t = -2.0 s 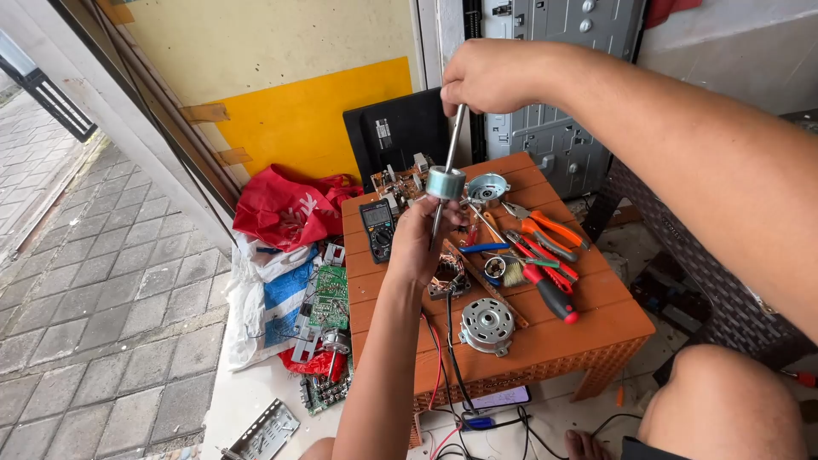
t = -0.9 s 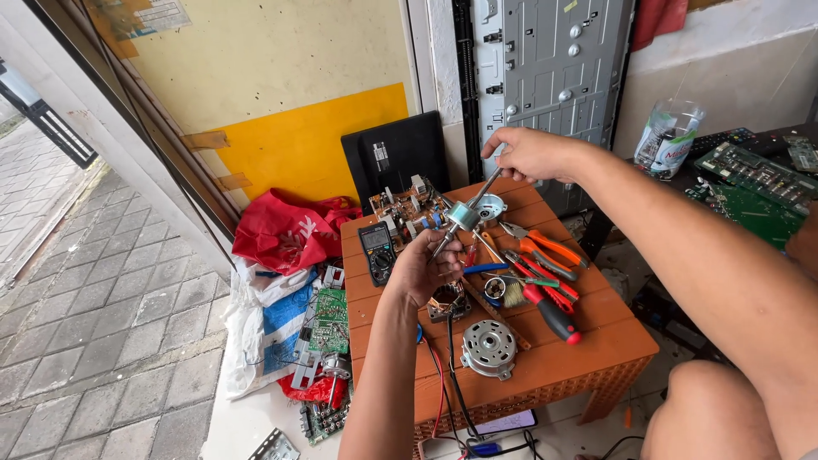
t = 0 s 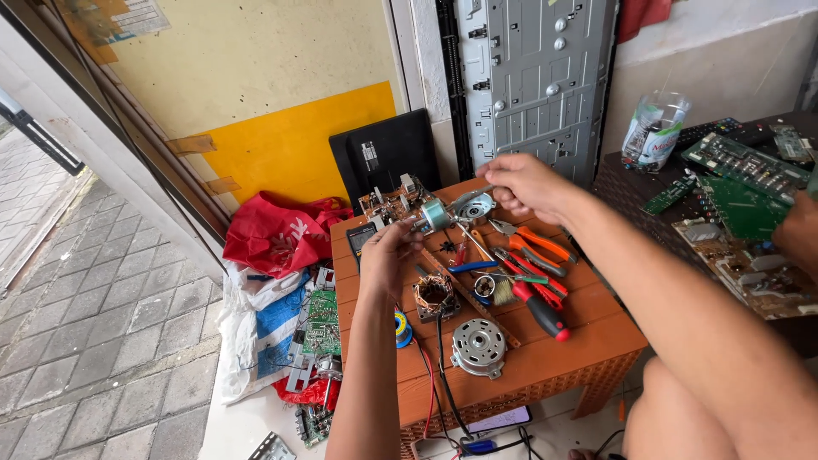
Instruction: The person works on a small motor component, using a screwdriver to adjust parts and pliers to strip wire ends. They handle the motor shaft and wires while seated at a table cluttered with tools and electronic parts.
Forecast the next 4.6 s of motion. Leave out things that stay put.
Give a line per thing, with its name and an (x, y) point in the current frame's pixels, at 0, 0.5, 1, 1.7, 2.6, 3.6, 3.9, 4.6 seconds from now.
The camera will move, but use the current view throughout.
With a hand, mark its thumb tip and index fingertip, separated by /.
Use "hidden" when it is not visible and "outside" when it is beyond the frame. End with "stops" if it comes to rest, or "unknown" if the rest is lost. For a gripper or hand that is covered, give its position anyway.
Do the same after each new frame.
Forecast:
motor rotor with steel shaft: (435, 215) (449, 228) (453, 230) (459, 236) (450, 235) (452, 249) stops
left hand: (408, 224)/(418, 222) (411, 223)/(412, 229) (410, 225)/(412, 229) (417, 226)/(419, 232) (415, 228)/(415, 235) (413, 229)/(414, 232) (409, 230)/(412, 233) (417, 234)/(417, 240)
right hand: (490, 177)/(479, 178) (488, 225)/(489, 248) (494, 218)/(489, 241) (493, 223)/(484, 238) (481, 235)/(483, 219) (474, 253)/(474, 271) (465, 245)/(468, 264) (467, 266)/(467, 250)

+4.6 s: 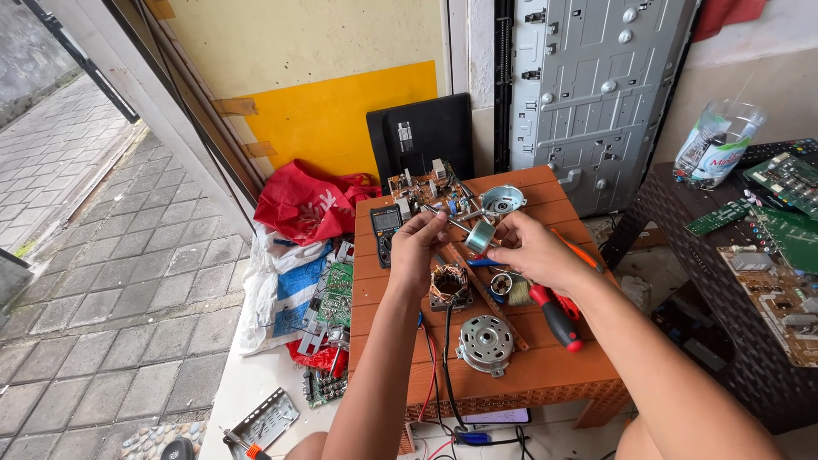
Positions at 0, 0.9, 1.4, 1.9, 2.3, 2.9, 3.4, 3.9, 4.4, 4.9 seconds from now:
motor rotor with steel shaft: (479, 236) (481, 237) (487, 230) (511, 238) (509, 237) (499, 234) (510, 238) (537, 237) (487, 213) (495, 216)
left hand: (445, 215)/(444, 221) (442, 208)/(458, 211) (446, 223)/(444, 235) (459, 239)/(455, 260) (459, 243)/(452, 265) (445, 242)/(449, 252) (457, 232)/(454, 261) (484, 224)/(484, 249) (442, 213)/(446, 213) (471, 213)/(473, 226)
right hand: (491, 254)/(494, 238) (505, 249)/(498, 253) (541, 210)/(539, 219) (564, 208)/(552, 215) (563, 213)/(547, 221) (548, 217)/(545, 225) (563, 216)/(560, 228) (594, 223)/(587, 241) (540, 196)/(540, 218) (554, 201)/(553, 196)

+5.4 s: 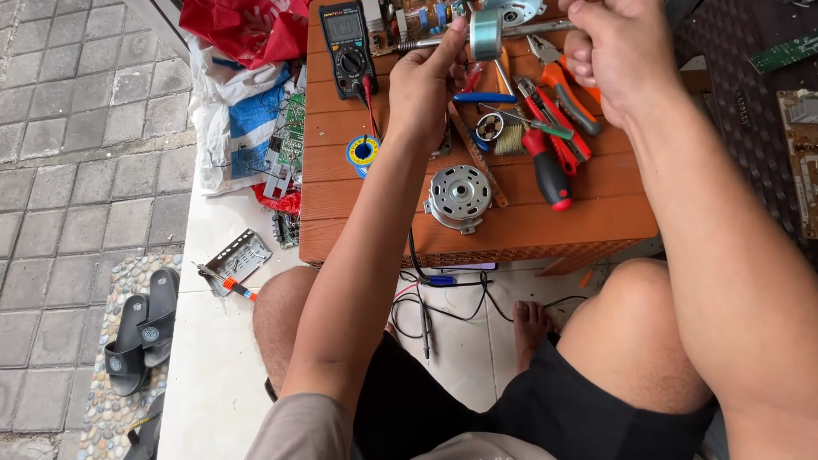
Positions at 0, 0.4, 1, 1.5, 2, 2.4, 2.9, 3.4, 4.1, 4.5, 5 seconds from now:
motor rotor with steel shaft: (486, 34) (494, 37) (478, 38) (471, 44) (466, 49) (460, 49) (459, 48) (460, 50) (463, 51) (468, 53) (463, 50)
left hand: (461, 25)/(463, 46) (455, 21)/(452, 53) (432, 24)/(426, 55) (436, 31)/(435, 63) (435, 32)/(433, 63) (435, 31)/(436, 61) (435, 35)/(436, 66) (432, 35)/(433, 66) stops
right hand: (574, 10)/(569, 12) (577, 7)/(562, 36) (552, 49)/(554, 36) (541, 54)/(542, 48) (550, 25)/(547, 65) (549, 21)/(537, 65) (527, 56)/(532, 48) (542, 27)/(531, 64) (526, 52)/(531, 50) (541, 20)/(534, 65) (534, 44)/(536, 56)

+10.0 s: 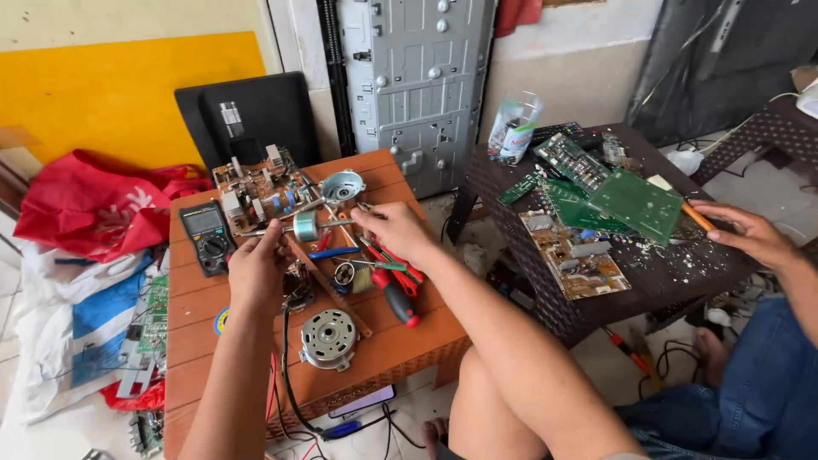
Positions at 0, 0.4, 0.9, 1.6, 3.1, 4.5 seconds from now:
left hand: (277, 220)/(280, 241) (280, 224)/(281, 243) (277, 227)/(285, 236) (287, 231)/(293, 257) (282, 232)/(289, 251) (288, 229)/(294, 241)
right hand: (353, 214)/(366, 238) (355, 213)/(364, 233) (364, 205)/(381, 231) (357, 218)/(357, 228) (357, 222)/(363, 232) (360, 213)/(368, 235)

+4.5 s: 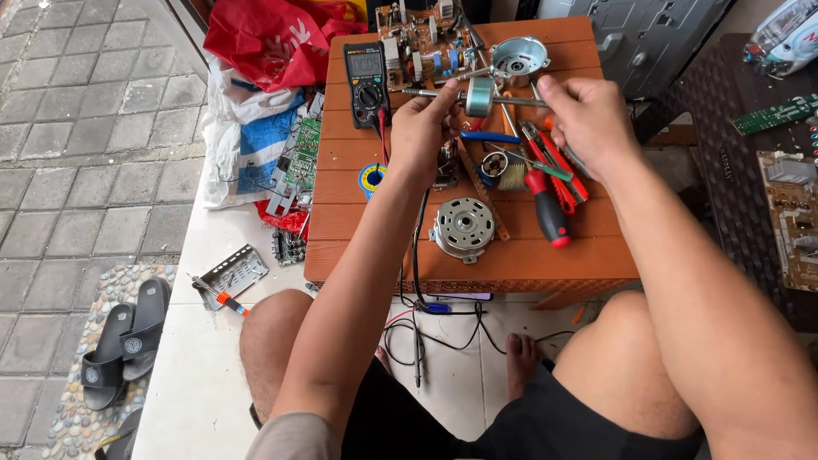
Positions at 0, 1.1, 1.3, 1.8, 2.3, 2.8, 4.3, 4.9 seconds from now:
motor rotor with steel shaft: (479, 97) (472, 97) (473, 94) (478, 93) (482, 91) (476, 90) (509, 101) (512, 95)
left hand: (455, 83)/(456, 100) (455, 83)/(456, 103) (456, 82)/(456, 104) (450, 80)/(447, 110) (446, 76)/(442, 104) (461, 79)/(459, 96) (536, 125)/(512, 78) (529, 124)/(504, 66)
right hand: (542, 82)/(542, 114) (537, 91)/(530, 127) (525, 98)/(529, 111) (530, 96)/(537, 96) (532, 91)/(537, 98) (522, 103)/(518, 123) (523, 100)/(528, 82) (523, 80)/(525, 95)

